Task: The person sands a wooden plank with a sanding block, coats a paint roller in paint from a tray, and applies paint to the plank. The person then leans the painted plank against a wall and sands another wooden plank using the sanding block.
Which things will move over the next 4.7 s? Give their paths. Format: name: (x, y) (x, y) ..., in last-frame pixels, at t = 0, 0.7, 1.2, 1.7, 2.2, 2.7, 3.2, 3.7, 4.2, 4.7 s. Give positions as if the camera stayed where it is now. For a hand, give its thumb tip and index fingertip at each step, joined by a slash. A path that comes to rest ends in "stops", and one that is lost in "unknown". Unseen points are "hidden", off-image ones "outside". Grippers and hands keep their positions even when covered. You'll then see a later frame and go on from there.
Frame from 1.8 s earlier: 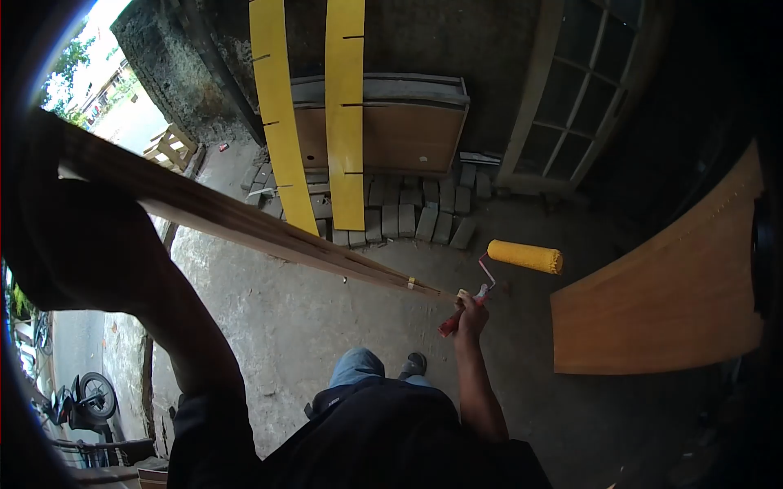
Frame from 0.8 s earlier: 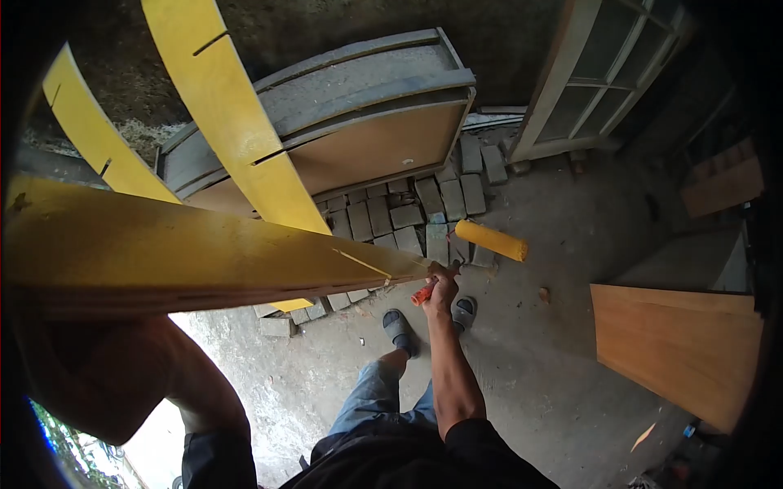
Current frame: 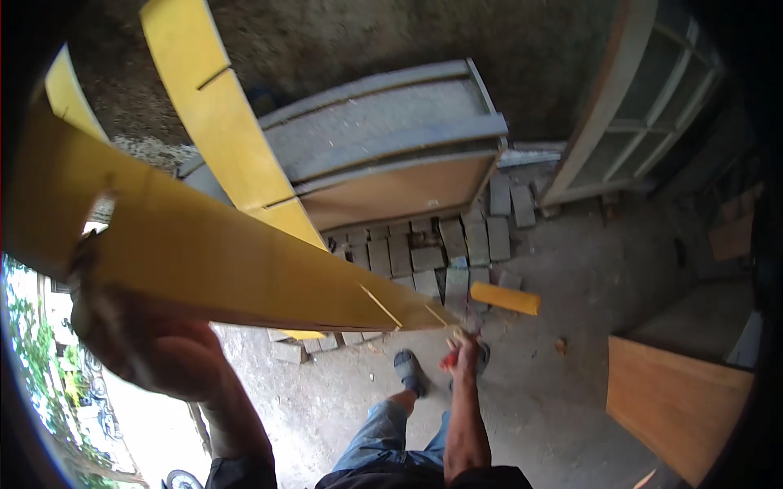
yellow painted slotted plank: (226, 263) (275, 96) (313, 66) (341, 44) (345, 69) (329, 70) (334, 73) (335, 80) (349, 88) (349, 88)
yellow paint roller: (504, 298) hidden hidden hidden hidden hidden outside outside outside (533, 352)
left hand: (95, 303)/(100, 253) (90, 331)/(85, 314) (81, 277)/(66, 249) (100, 177)/(106, 125) (132, 133)/(140, 94) (173, 96)/(180, 66) (213, 61)/(218, 45) (226, 60)/(227, 51) (219, 114)/(224, 96) (336, 360)/(341, 348)
right hand: (456, 334)/(458, 328) (429, 246)/(438, 140) outside outside (211, 14)/outside (244, 14)/outside (290, 2)/outside (302, 7)/outside (394, 44)/(402, 31) (506, 414)/(515, 404)

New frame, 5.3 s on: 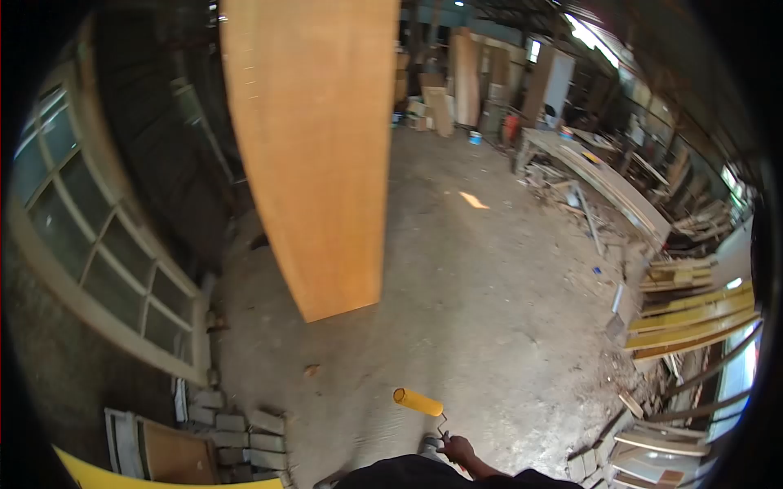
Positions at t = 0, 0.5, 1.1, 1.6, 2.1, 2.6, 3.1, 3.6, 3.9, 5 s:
yellow paint roller: (418, 402) (535, 338) (581, 357) (597, 305) (609, 240) (600, 185) (591, 158) (590, 148) (590, 146) (592, 153)
left hand: outside (408, 385)/(409, 385) (487, 282)/(482, 283) (526, 266)/(521, 267) (543, 233)/(541, 235) (566, 190)/(564, 192) (551, 199)/(548, 201) (564, 155)/(564, 154) (572, 149)/(573, 146) (574, 151)/(574, 148)
right hand: (435, 448)/(446, 442) (528, 393)/(535, 396) (554, 375)/(555, 380) (580, 319)/(582, 322) (598, 255)/(602, 257) (600, 196)/(603, 199) (594, 168)/(596, 169) (589, 156)/(590, 157) (588, 153)/(590, 154) (595, 162)/(599, 163)

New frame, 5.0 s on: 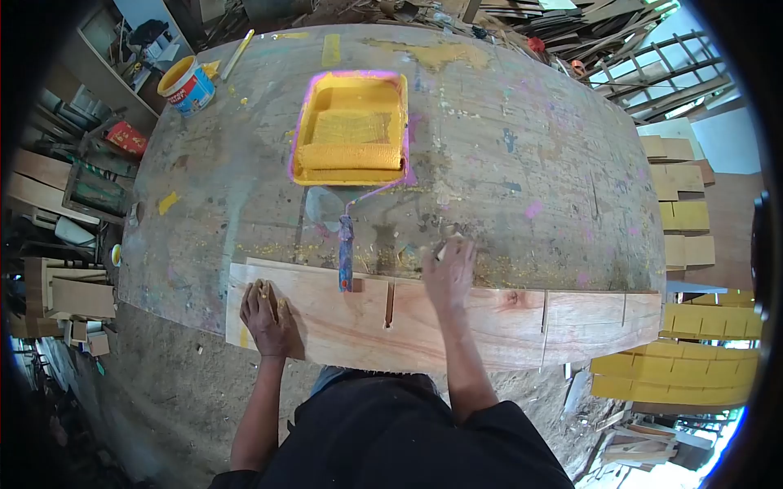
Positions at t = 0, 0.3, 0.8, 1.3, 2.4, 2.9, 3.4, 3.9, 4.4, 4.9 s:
pink paint tray with yellow paint: (352, 125) (352, 125) (353, 125) (361, 104) stops
sanding block: (450, 246) (446, 232) (478, 319) (440, 347) (377, 357) (368, 354) (405, 348) (346, 342) (367, 351) (388, 363)
unpainted slotted wooden plank: (422, 323) (422, 323) (422, 323) (422, 323) (450, 333) (444, 330) (437, 329) (402, 334) (387, 332) (383, 333)
left hand: (282, 304)/(266, 284) (301, 306)/(280, 282) (326, 201)/(335, 203) (332, 147)/(339, 148) (333, 317)/(336, 294) (266, 296)/(258, 274) (263, 294)/(250, 272) (251, 283)/(244, 269) (249, 276)/(247, 268) (248, 276)/(248, 267)
right hand: (424, 253)/(445, 234) (435, 245)/(455, 226) (463, 338)/(489, 316) (438, 370)/(451, 344) (392, 389)/(395, 375) (391, 388)/(394, 374) (411, 385)/(416, 371) (345, 376)/(345, 366) (332, 377)/(332, 369) (338, 380)/(343, 369)

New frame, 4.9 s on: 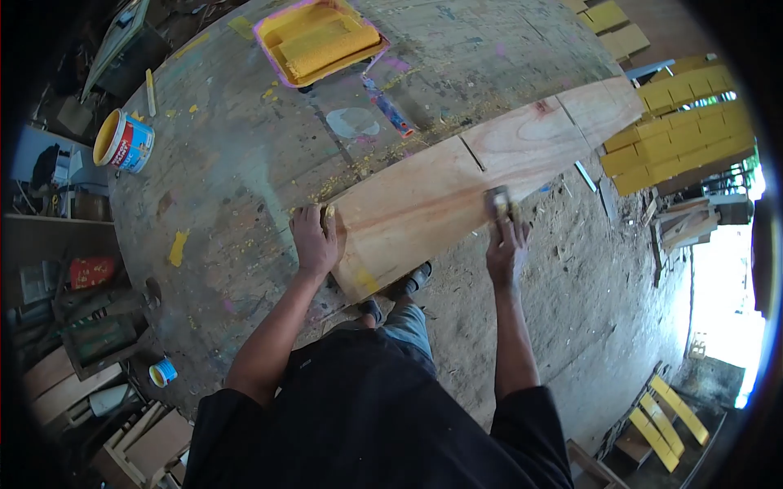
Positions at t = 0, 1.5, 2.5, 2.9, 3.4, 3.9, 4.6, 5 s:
sanding block: (499, 205) (405, 236) (408, 199) (456, 151) (481, 147) (484, 176) (470, 139) (478, 136)
unpainted slotted wooden plank: (489, 169) (494, 166) (494, 163) (499, 161) (512, 152) (509, 157) (514, 155) (524, 151)
left hand: (332, 215)/(325, 207) (336, 227)/(328, 212) (331, 228)/(327, 213) (331, 228)/(325, 214) (335, 232)/(326, 212) stops
right hand: (483, 239)/(483, 223) (406, 249)/(407, 230) (409, 233)/(410, 217) (444, 180)/(448, 162) (481, 174)/(484, 160) (486, 194)/(488, 180) (482, 169)/(479, 155) (488, 164)/(485, 146)

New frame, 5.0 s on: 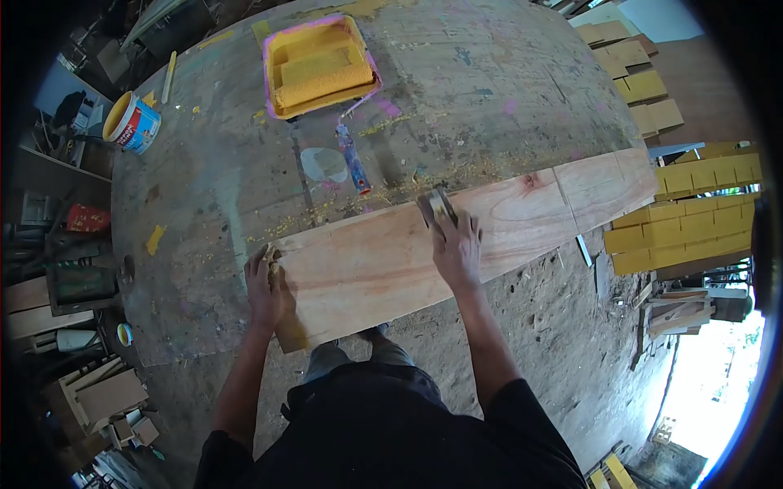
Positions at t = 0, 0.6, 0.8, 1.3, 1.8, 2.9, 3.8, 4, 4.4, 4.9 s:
sanding block: (437, 209) (423, 265) (438, 204) (341, 277) (253, 309) (415, 249) (601, 206) (500, 253) (563, 199) (523, 189)
unpainted slotted wooden plank: (492, 230) (478, 233) (488, 231) (468, 238) (465, 236) (465, 236) (518, 218) (525, 215) (527, 215) (509, 223)
left hand: (276, 274)/(271, 251) (277, 271)/(270, 250) (277, 270)/(269, 250) (266, 271)/(256, 253) (215, 286)/(244, 279) (229, 294)/(242, 284) (435, 255)/(431, 225) stops
right hand: (440, 241)/(442, 221) (431, 280)/(429, 264) (431, 231)/(436, 212) (354, 307)/(353, 288) (277, 326)/(271, 303) (405, 281)/(408, 272) (590, 218)/(593, 211) (532, 259)/(535, 250) (561, 221)/(566, 211) (521, 217)/(526, 200)

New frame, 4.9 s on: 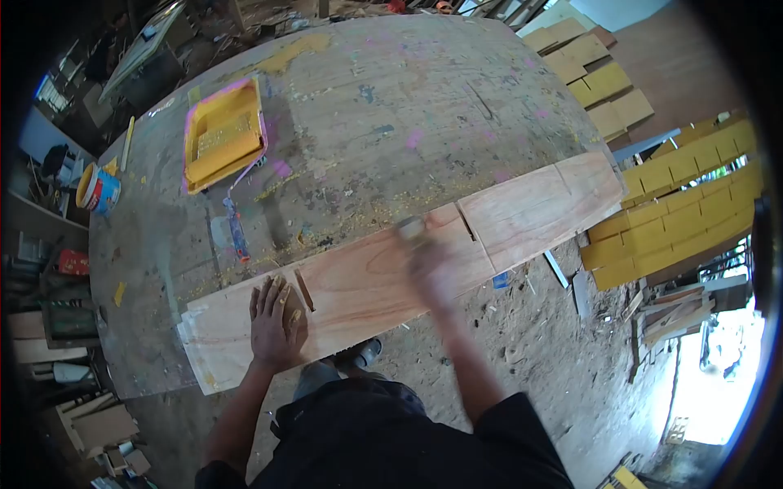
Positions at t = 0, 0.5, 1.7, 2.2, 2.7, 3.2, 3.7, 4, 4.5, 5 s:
sanding block: (412, 233) (345, 272) (593, 190) (600, 188) (576, 177) (587, 158) (606, 151) (592, 151) (607, 155) (604, 149)
unpainted slotted wooden plank: (394, 275) (407, 267) (496, 225) (497, 221) (490, 226) (502, 221) (514, 216) stops
left hand: (296, 317)/(288, 288) (294, 315)/(285, 286) (442, 250)/(436, 221) (441, 249)/(438, 219) (443, 247)/(437, 216) (469, 221)/(454, 200) stops
right hand: (413, 265)/(416, 246) (367, 297)/(365, 282) (582, 209)/(585, 203) (591, 202)/(592, 193) (565, 198)/(565, 188) (584, 172)/(585, 162) (599, 158)/(602, 150) (594, 160)/(596, 151) (609, 164)/(610, 158) (608, 157)/(606, 153)

